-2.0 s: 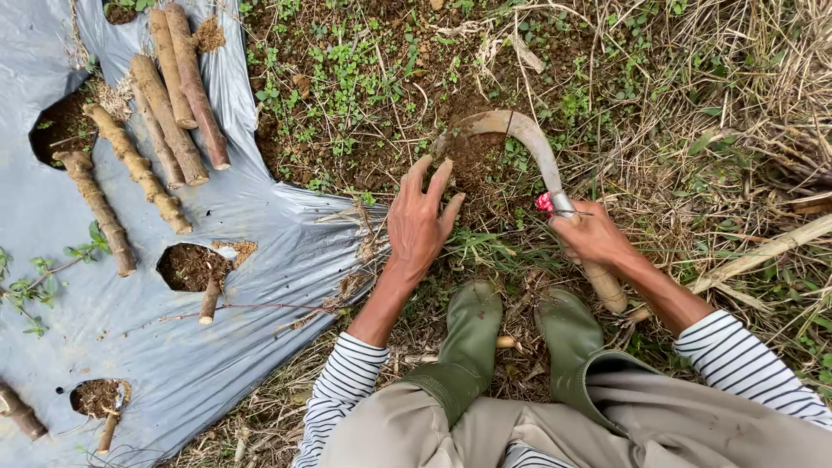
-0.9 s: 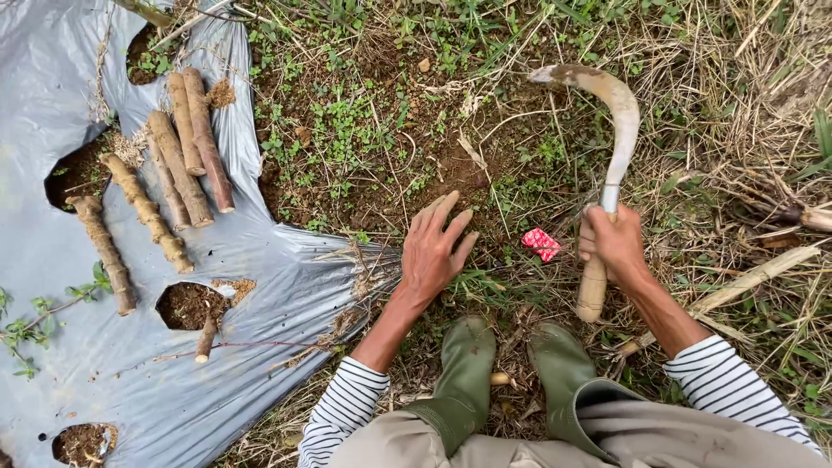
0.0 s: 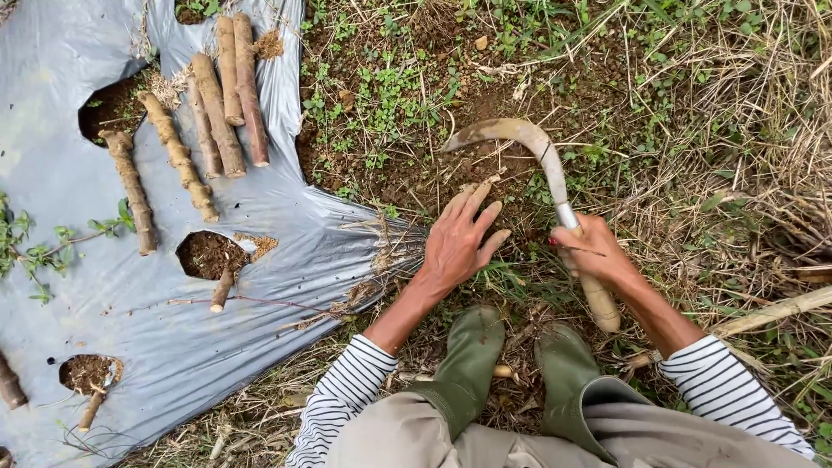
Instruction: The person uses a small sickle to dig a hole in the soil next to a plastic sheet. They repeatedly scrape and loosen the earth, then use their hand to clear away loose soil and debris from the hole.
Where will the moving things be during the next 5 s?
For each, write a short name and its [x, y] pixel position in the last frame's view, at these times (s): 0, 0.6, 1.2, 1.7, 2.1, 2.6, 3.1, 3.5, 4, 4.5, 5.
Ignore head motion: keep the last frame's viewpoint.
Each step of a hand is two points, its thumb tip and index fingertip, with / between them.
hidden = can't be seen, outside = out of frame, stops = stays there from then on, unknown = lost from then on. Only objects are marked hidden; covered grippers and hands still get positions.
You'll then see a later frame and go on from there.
small sickle with wooden handle: [559, 195] [559, 213] [535, 187] [506, 195] [529, 182] [550, 187] [593, 210] [624, 201] [619, 184] [646, 155] [569, 188]
left hand: [507, 231]/[500, 206] [497, 249]/[500, 235] [393, 216]/[388, 212] [381, 222]/[367, 210] [403, 226]/[383, 210] [476, 257]/[480, 243] [494, 274]/[495, 260] [514, 263]/[516, 246] [543, 256]/[544, 233] [545, 232]/[541, 204] [540, 223]/[534, 191]
right hand: [556, 231]/[558, 241] [573, 249]/[580, 258] [548, 225]/[555, 230] [530, 227]/[535, 229] [555, 217]/[564, 219] [566, 223]/[575, 230] [617, 242]/[629, 244] [625, 237]/[625, 244] [600, 217]/[598, 227] [611, 192]/[609, 196] [566, 230]/[566, 236]

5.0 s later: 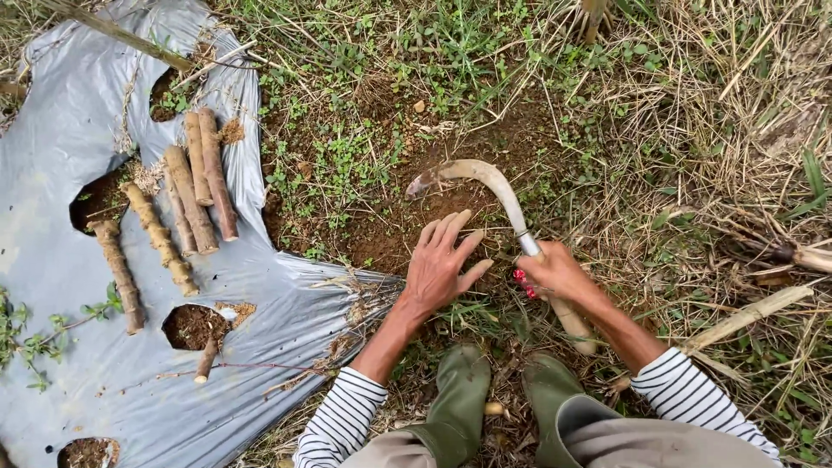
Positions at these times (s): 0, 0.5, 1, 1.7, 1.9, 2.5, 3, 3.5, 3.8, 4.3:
small sickle with wooden handle: [519, 225] [572, 177] [555, 203] [552, 202] [563, 201] [512, 208] [523, 154] [509, 156] [509, 159] [516, 154]
left hand: [490, 263]/[481, 234] [485, 253]/[474, 228] [447, 220]/[450, 209] [430, 247]/[427, 214] [427, 247]/[422, 217] [422, 215]/[422, 198] stops
right hand: [522, 264]/[524, 270] [550, 215]/[548, 217] [562, 231]/[546, 233] [562, 231]/[552, 241] [549, 236]/[532, 246] [512, 241]/[499, 262] [509, 177]/[496, 193] [496, 180]/[485, 195] [497, 187]/[487, 202] [507, 180]/[496, 197]

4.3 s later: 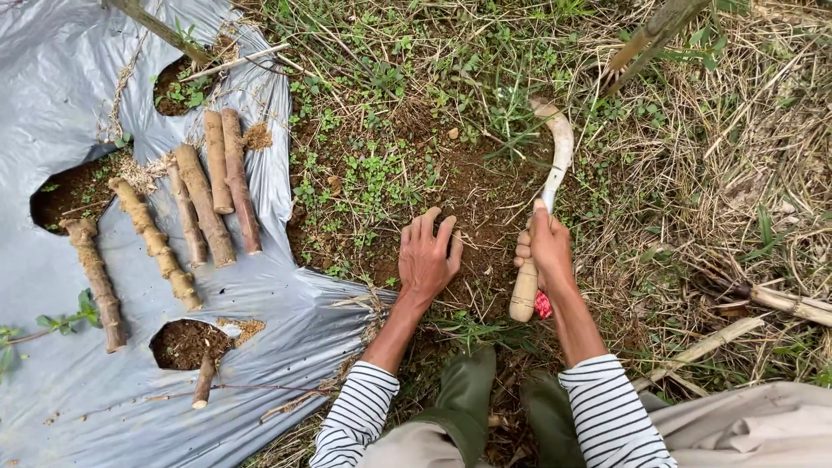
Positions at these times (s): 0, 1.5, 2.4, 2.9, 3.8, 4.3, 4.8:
small sickle with wooden handle: [551, 187] [538, 187] [484, 192] [490, 223] [499, 243] [484, 231] [502, 194]
left hand: [454, 233]/[452, 221] [454, 233]/[454, 221] [451, 234]/[448, 219] [442, 233]/[439, 221] [440, 233]/[434, 223] [424, 250]/[416, 238] [425, 259]/[417, 244]
right hand: [540, 211]/[528, 225] [531, 214]/[519, 232] [484, 209]/[480, 229] [491, 246]/[495, 268] [501, 270]/[503, 285] [484, 257]/[491, 271] [504, 233]/[508, 239]

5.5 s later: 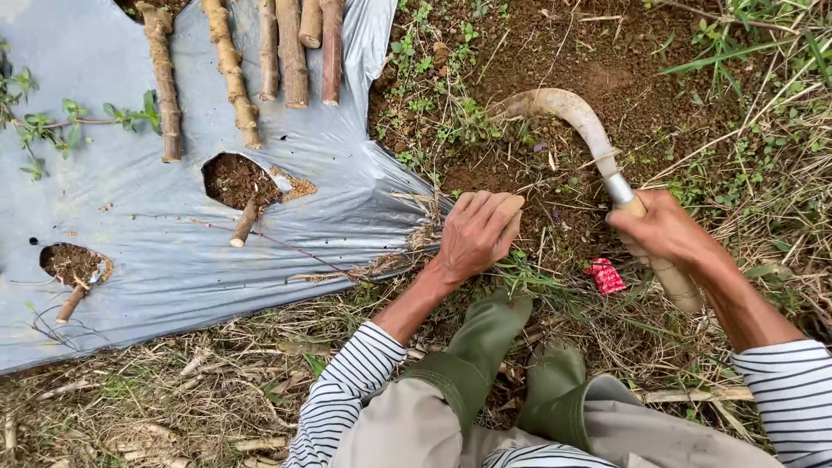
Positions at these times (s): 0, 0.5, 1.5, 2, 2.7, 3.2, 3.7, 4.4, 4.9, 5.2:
small sickle with wooden handle: [607, 168] [652, 135] [589, 195] [627, 109] [550, 142] [544, 95] [559, 102] [554, 158] [576, 146] [584, 150]
left hand: [520, 213]/[520, 199] [466, 194]/[463, 181] [467, 196]/[463, 183] [445, 188]/[436, 180] [424, 186]/[414, 178] [423, 186]/[414, 178] [423, 184]/[400, 170] [457, 195]/[452, 176] [449, 218]/[443, 210] [427, 210]/[422, 208]
right hand: [612, 222]/[621, 229] [624, 186]/[631, 196] [603, 245]/[600, 242] [600, 165]/[606, 169] [565, 194]/[573, 199] [545, 155]/[549, 156] [559, 158]/[569, 163] [572, 210]/[577, 213] [591, 199]/[601, 202] [609, 203]/[620, 204]

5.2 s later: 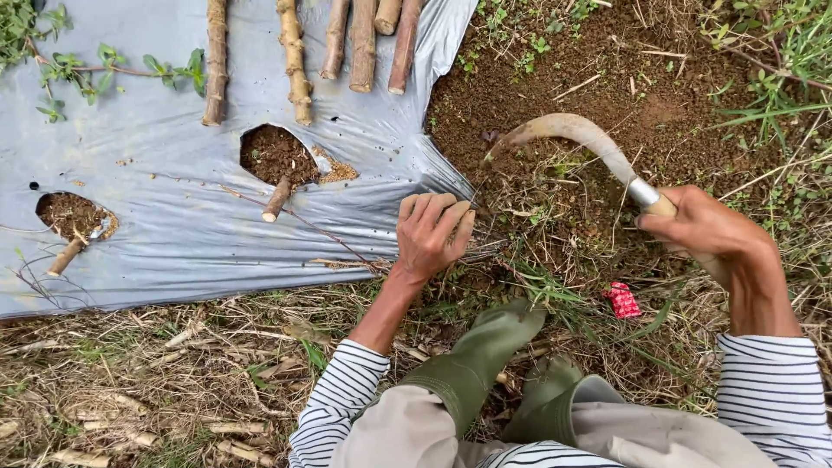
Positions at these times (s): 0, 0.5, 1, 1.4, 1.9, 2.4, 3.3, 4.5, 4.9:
small sickle with wooden handle: [625, 174] [641, 182] [711, 217] [746, 251] [710, 281] [784, 304] [796, 310] [802, 256] [741, 215]
left hand: [472, 210]/[468, 206] [525, 223]/[495, 182] [558, 242]/[551, 199] [580, 256]/[614, 243] [622, 273]/[639, 252] [679, 284]/[694, 236] [660, 229]/[670, 233] [696, 191]/[711, 164] [695, 181]/[708, 153]
right hand: [642, 229]/[653, 231] [647, 238]/[653, 238] [700, 270]/[702, 271] [722, 298]/[729, 299] [716, 333]/[713, 328] [749, 346]/[750, 348] [741, 333]/[742, 334] [776, 276]/[739, 278] [728, 241]/[692, 252]

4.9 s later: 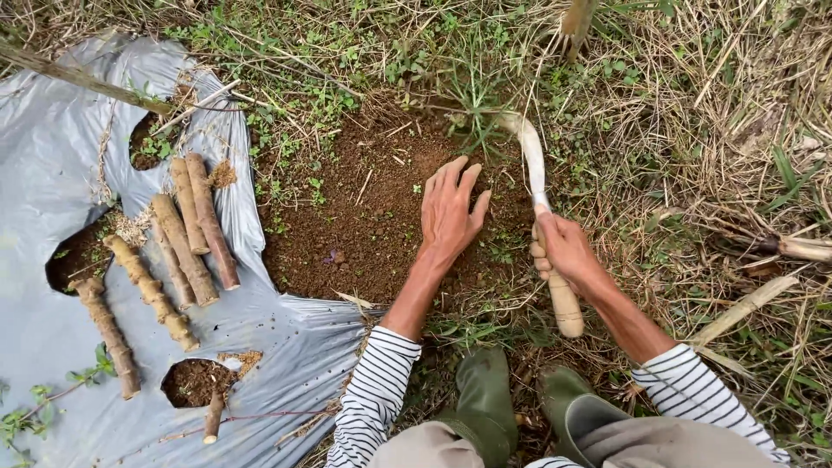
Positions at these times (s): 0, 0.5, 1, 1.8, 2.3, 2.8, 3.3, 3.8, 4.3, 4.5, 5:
small sickle with wooden handle: [538, 191] [528, 174] [507, 138] [569, 131] [599, 227] [735, 219] [660, 263] [648, 189] [606, 232] [672, 198] [664, 232]
bunch of grass and dry stalks: [477, 107] [482, 101] [423, 131] [437, 117] [540, 127] [608, 205] [624, 257] [614, 253] [641, 265] stops
left hand: [488, 192]/[479, 169] [471, 150]/[473, 95] [436, 175]/[435, 174] [456, 175]/[410, 131] [546, 186]/[526, 149] [619, 248]/[595, 258] [576, 261]/[572, 174] [573, 273]/[578, 251] [532, 252]/[497, 223] [560, 272]/[551, 236] [568, 273]/[566, 261]
right hand: [546, 214]/[533, 237] [535, 195]/[532, 218] [517, 174]/[513, 192] [566, 167]/[554, 185] [610, 252]/[598, 280] [712, 262]/[697, 282] [675, 296]/[681, 323] [646, 219]/[634, 240] [623, 256]/[625, 277] [665, 223]/[655, 248] [667, 259]/[668, 282]

